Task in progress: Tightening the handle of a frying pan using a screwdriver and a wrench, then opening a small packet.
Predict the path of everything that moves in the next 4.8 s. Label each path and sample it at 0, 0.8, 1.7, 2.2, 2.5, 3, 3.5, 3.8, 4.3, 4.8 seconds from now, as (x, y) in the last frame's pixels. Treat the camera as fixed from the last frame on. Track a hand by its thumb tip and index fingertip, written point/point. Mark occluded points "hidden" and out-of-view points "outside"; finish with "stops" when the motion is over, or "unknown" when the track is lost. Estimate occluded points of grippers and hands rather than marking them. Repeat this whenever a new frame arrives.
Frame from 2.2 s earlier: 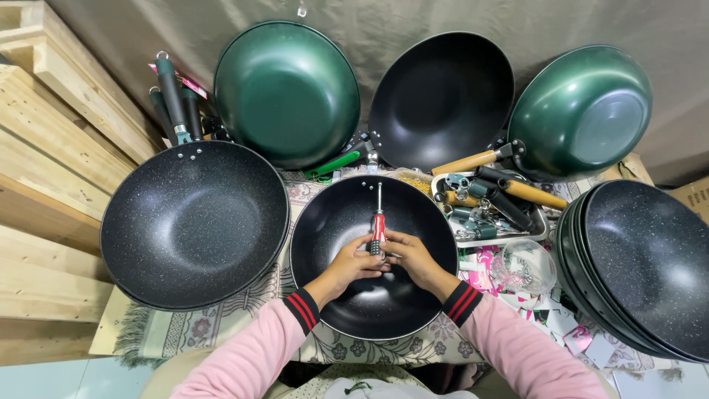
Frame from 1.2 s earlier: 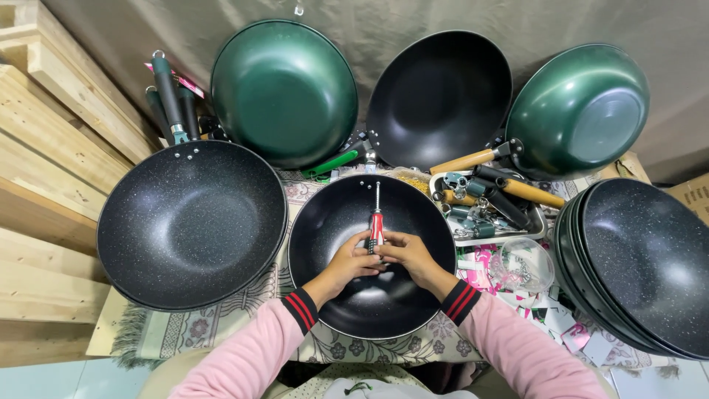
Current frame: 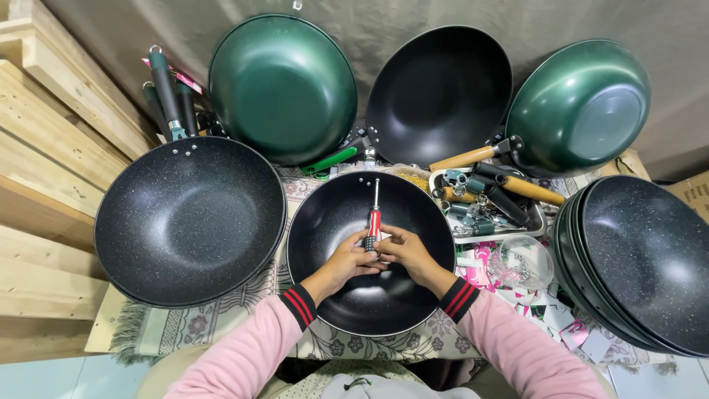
red-handled screwdriver: (374, 223) (375, 223) (376, 223) (376, 224) (376, 224) (376, 224) (376, 223) (377, 223) (386, 232) (463, 232)
left hand: (378, 254)/(372, 230) (380, 256)/(373, 234) (382, 258)/(372, 232) (381, 257)/(374, 233) (382, 258)/(374, 232) (380, 258)/(369, 229) (382, 255)/(371, 228) (381, 257)/(370, 226) (386, 273)/(379, 228) (464, 264)/(459, 225)
right hand: (371, 245)/(376, 227) (370, 243)/(371, 230) (370, 247)/(378, 230) (369, 246)/(376, 231) (369, 245)/(376, 229) (369, 246)/(378, 229) (372, 244)/(379, 224) (372, 244)/(380, 222) (382, 235)/(382, 227) (454, 220)/(466, 216)

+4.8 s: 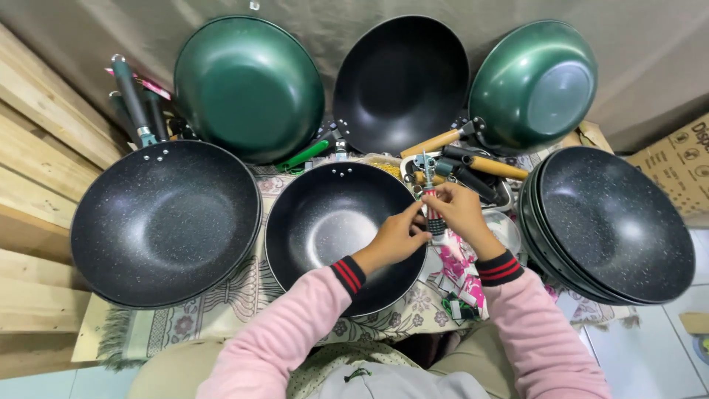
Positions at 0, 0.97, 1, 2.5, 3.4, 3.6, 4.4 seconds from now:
red-handled screwdriver: (432, 207) hidden hidden (455, 240) stops
black speckled frying pan: (346, 239) (344, 246) (344, 246) (341, 257) stops
black pan handle grip: (476, 185) (476, 185) (476, 185) (455, 179) (399, 201) (397, 203) (428, 187)
left hand: (432, 235)/(426, 200) (354, 186)/(339, 162) (356, 187)/(342, 163) (453, 179)/(445, 170) (393, 194)/(401, 173) (390, 197)/(396, 178) (414, 208)/(408, 170)
right hand: (422, 195)/(434, 192) (413, 207)/(416, 206) (413, 207)/(416, 207) (461, 190)/(465, 176) (393, 203)/(390, 189) (392, 207)/(389, 189) (431, 169)/(431, 159)

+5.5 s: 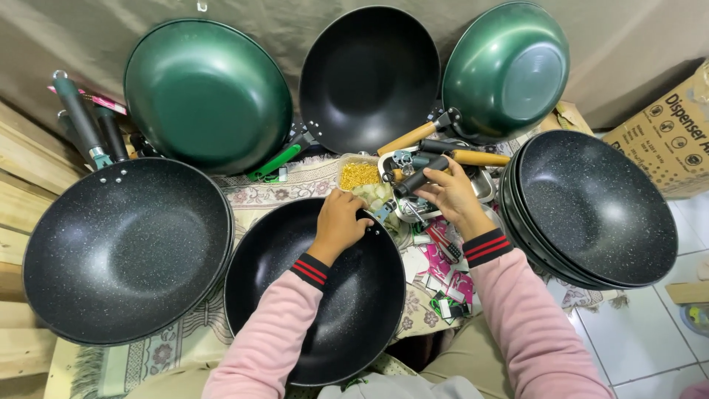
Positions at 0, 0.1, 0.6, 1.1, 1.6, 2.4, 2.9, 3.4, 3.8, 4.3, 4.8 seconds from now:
black pan handle grip: (421, 177) (421, 177) (419, 179) (417, 182) (410, 185) (403, 187) (398, 186) (397, 186) (403, 178) (397, 184) (397, 184)
left hand: (371, 224)/(364, 210) (369, 223)/(363, 209) (394, 216)/(381, 199) (390, 212)/(380, 205) (389, 216)/(379, 207) (387, 216)/(376, 207) (391, 213)/(376, 201) (384, 210)/(373, 204) (415, 216)/(419, 208) (423, 227)/(419, 216) (425, 225)/(423, 213)
right hand: (423, 169)/(440, 155) (422, 168)/(442, 154) (419, 170)/(447, 153) (419, 174)/(445, 157) (413, 175)/(437, 160) (406, 182)/(425, 162) (398, 188)/(418, 160) (414, 209)/(418, 202) (436, 193)/(434, 190) (432, 192)/(437, 175) (439, 179)/(446, 181)

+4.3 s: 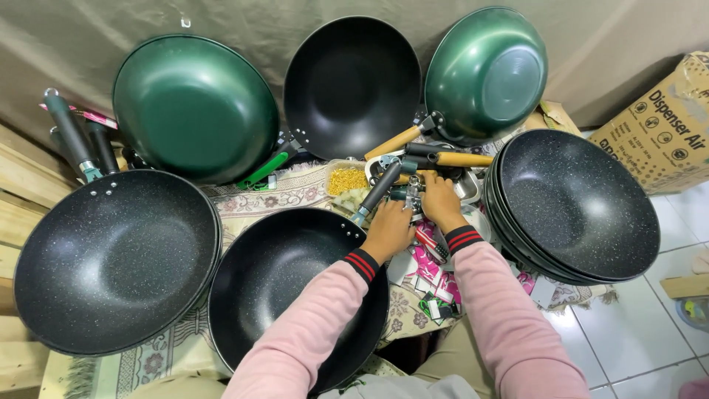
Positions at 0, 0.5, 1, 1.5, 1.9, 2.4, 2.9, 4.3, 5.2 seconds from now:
black speckled frying pan: (299, 299) (299, 299) (299, 299) (299, 299) (299, 299) (299, 299) (300, 319) (275, 343) (273, 355)
black pan handle grip: (381, 187) (381, 187) (381, 187) (381, 187) (381, 186) (382, 185) (372, 192) (353, 208) (345, 214)
green end cap with long eye bolt: hidden (419, 172) (387, 163) (351, 182) (370, 194) (408, 191) (443, 176) (416, 133) (364, 180)
left hand: (413, 228)/(409, 217) (414, 226)/(413, 214) (391, 190)/(392, 186) (355, 193)/(364, 202) (367, 205)/(375, 217) (379, 210)/(379, 213) (358, 229)/(336, 223) (354, 231)/(336, 241) (346, 233)/(328, 246)
right hand: (422, 193)/(426, 176) (428, 180)/(435, 182) (390, 177)/(395, 177) (353, 214)/(357, 218) (385, 173)/(380, 169) (423, 163)/(407, 172) (465, 159)/(449, 158) (438, 113)/(424, 116) (362, 165)/(364, 153)

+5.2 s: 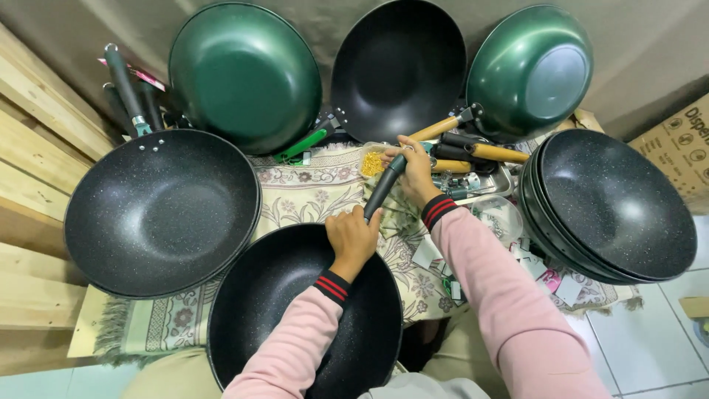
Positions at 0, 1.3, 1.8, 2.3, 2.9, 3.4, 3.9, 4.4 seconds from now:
left hand: (381, 211)/(362, 222) (373, 213)/(368, 189) (374, 213)/(364, 183) (375, 210)/(364, 193) stops
right hand: (398, 149)/(400, 138) (403, 142)/(394, 142) (391, 150)/(393, 141) (394, 145)/(393, 143) (393, 141)/(384, 140) (405, 142)/(387, 145) stops

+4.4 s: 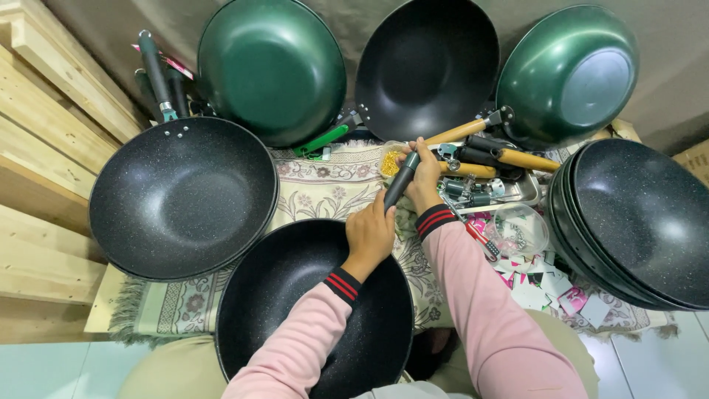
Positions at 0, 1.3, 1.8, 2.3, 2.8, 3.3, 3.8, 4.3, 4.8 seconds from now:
left hand: (393, 207)/(384, 191) (392, 207)/(383, 192) (393, 207)/(383, 190) (393, 207)/(383, 191) (393, 207)/(383, 191) (393, 208)/(383, 192) (397, 212)/(382, 204) (396, 210)/(382, 207) (403, 201)/(384, 199)
right hand: (420, 137)/(412, 145) (416, 139)/(406, 137) (429, 142)/(411, 135) (430, 141)/(412, 141) (431, 138)/(415, 145) (421, 135)/(418, 149) (413, 139)/(423, 146) (435, 141)/(416, 140) (413, 139)/(407, 135)

